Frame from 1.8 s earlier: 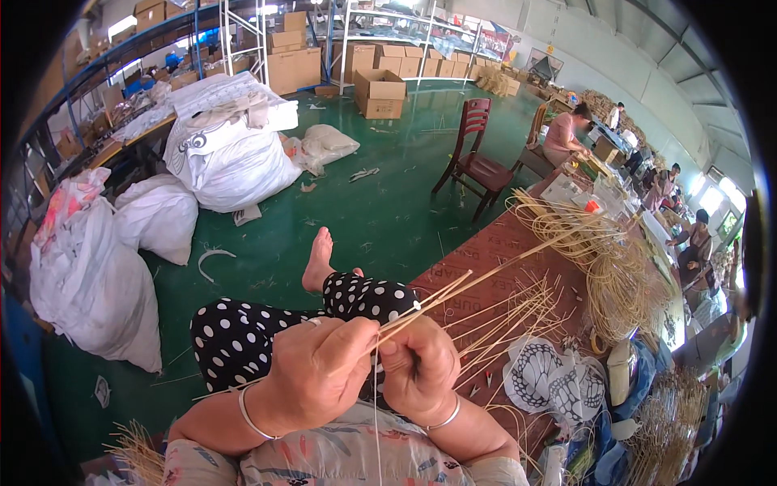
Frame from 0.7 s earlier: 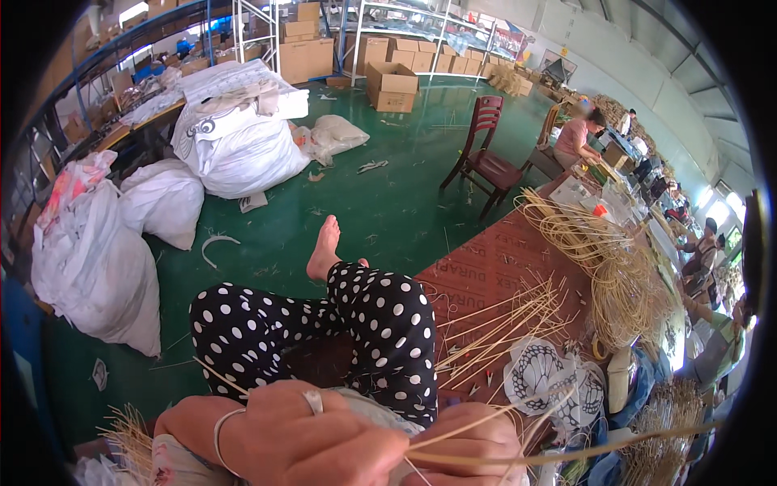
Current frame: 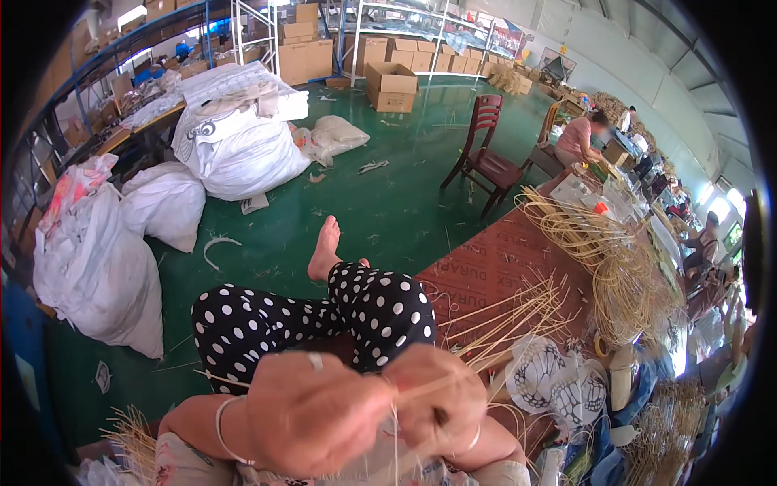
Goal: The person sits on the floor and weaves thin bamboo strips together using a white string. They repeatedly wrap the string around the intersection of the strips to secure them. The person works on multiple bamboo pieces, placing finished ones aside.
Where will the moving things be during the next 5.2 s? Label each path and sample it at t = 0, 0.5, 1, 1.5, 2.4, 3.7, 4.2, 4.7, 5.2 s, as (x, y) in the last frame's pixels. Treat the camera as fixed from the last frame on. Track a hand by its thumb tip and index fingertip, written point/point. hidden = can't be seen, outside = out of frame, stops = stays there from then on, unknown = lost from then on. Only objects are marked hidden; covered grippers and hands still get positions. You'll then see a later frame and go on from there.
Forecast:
bent bamboo strip frame: (398, 394) (373, 312) (387, 330) (389, 324) (391, 320) (373, 316) (372, 339) (384, 362) (368, 359)
white string: (396, 437) (364, 390) (369, 397) (393, 402) (408, 326) (372, 367) (370, 395) (382, 407) (363, 408)
small black thread snips: (439, 417) (406, 362) hidden hidden (462, 324) (429, 354) (429, 370) hidden hidden
left hand: (376, 401)/(385, 391) (360, 322)/(367, 313) (372, 349)/(383, 331) (374, 338)/(386, 327) (385, 332)/(386, 318) (362, 326)/(367, 311) (359, 350)/(365, 335) (371, 370)/(375, 370) (355, 365)/(363, 349)
right hand: (385, 395)/(380, 386) (378, 362)/(392, 337) (381, 355)/(401, 329) (382, 342)/(401, 324) (437, 323)/(437, 328) (400, 341)/(406, 324) (417, 389)/(407, 343) (390, 362)/(387, 350) (368, 339)/(366, 335)

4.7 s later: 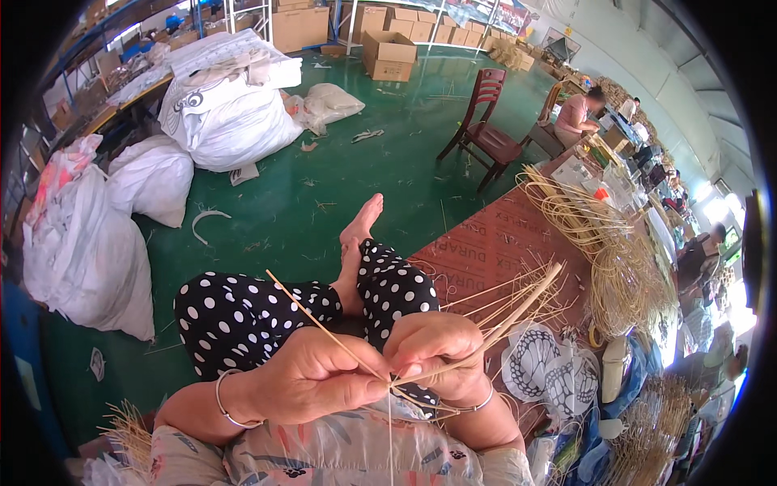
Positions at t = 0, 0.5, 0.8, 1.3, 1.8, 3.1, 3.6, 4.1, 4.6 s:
bent bamboo strip frame: (392, 382) (374, 377) (297, 342) (332, 293) (391, 413) (375, 414) (345, 313) (358, 327) (367, 322)
white string: (390, 431) (367, 427) (304, 400) (331, 354) (406, 439) (384, 434) (349, 387) (356, 400) (366, 406)
small black thread snips: hidden hidden hidden (384, 384) hidden hidden hidden (414, 332) (381, 326)
left hand: (377, 391)/(382, 388) (359, 381)/(369, 368) (285, 347)/(286, 333) (302, 299)/(311, 290) (364, 407)/(382, 387) (352, 408)/(358, 396) (337, 323)/(338, 311) (357, 357)/(359, 324) (369, 352)/(371, 321)
right hand: (399, 383)/(395, 368) (371, 346)/(368, 342) outside (355, 394)/(368, 390) (389, 466)/(388, 433) (372, 409)/(376, 397) (350, 399)/(342, 390) (412, 348)/(428, 312) (391, 330)/(392, 303)

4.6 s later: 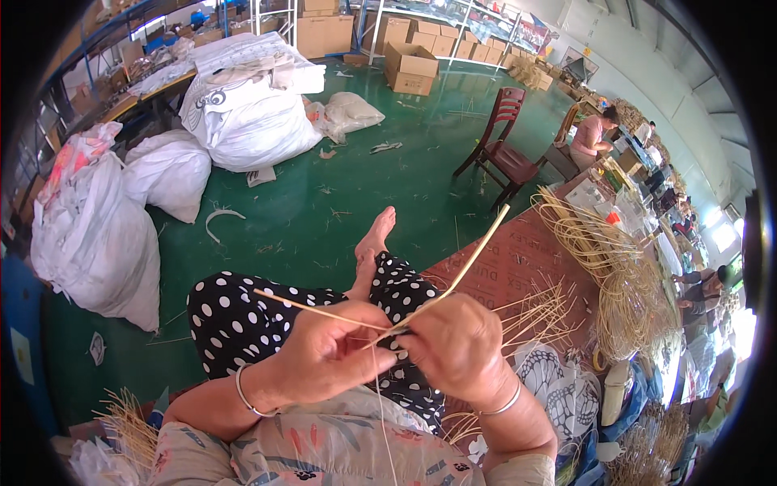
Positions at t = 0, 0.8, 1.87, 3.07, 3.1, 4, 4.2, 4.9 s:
bent bamboo strip frame: (388, 332) (88, 354) hidden hidden hidden hidden hidden hidden
bent bamboo strip frame: hidden hidden (512, 345) (539, 346) (540, 346) (518, 197) (485, 178) (83, 77)
white string: (381, 413) hidden hidden hidden hidden hidden hidden (363, 303)
small black thread snips: (401, 337) hidden hidden hidden hidden (471, 355) (433, 356) hidden
left hand: (389, 361)/(392, 332) (95, 361)/(99, 363) (155, 284)/(159, 274) (167, 290)/(173, 281) (167, 289)/(172, 280) (450, 231)/(451, 171) (500, 200)/(505, 182) unknown
right hand: (410, 341)/(414, 316) (493, 298)/(492, 298) (492, 354)/(492, 359) (523, 358)/(522, 363) (522, 360)/(520, 364) (449, 344)/(452, 344) (408, 349)/(411, 349) (439, 319)/(436, 301)

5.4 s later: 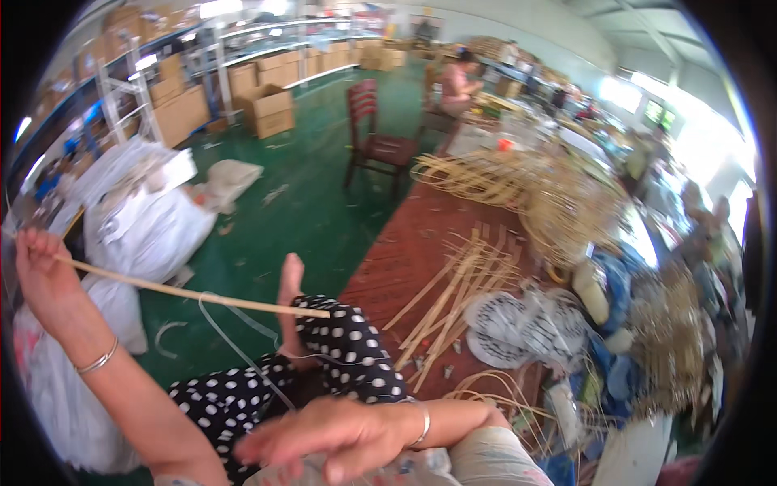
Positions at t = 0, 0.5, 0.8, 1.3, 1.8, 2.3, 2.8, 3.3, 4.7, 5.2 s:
bent bamboo strip frame: (61, 259) (38, 288) (252, 338) (297, 374) (350, 409) (299, 397) (289, 395) (296, 406) (226, 331) (240, 328)
white string: (249, 358) hidden hidden hidden (360, 453) (324, 453) (314, 454) (307, 462) (258, 419) (271, 411)
small black thread snips: hidden hidden hidden hidden hidden hidden hidden hidden (305, 415) (299, 431)
right hand: (336, 476)/(282, 461) (500, 361)/(497, 363) (467, 334)/(458, 323) outside (339, 406)/(339, 399) (309, 426)/(299, 408) (304, 418)/(299, 405) (341, 445)/(332, 419) (276, 427)/(300, 426) (270, 444)/(278, 438)

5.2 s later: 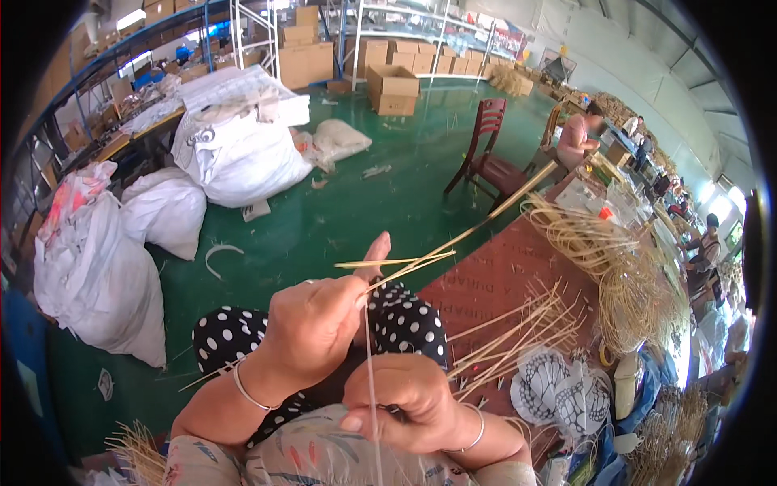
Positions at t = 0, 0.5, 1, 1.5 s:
bent bamboo strip frame: (370, 287) (402, 427) (367, 312) (395, 429)
white string: (370, 383) (405, 455) (372, 403) (402, 458)
left hand: (357, 294)/(361, 289) (370, 416)/(385, 406) (357, 327)/(358, 319) (368, 419)/(381, 412)
right hand: (357, 416)/(363, 411) (390, 450)/(395, 417) (366, 336)/(369, 336) outside

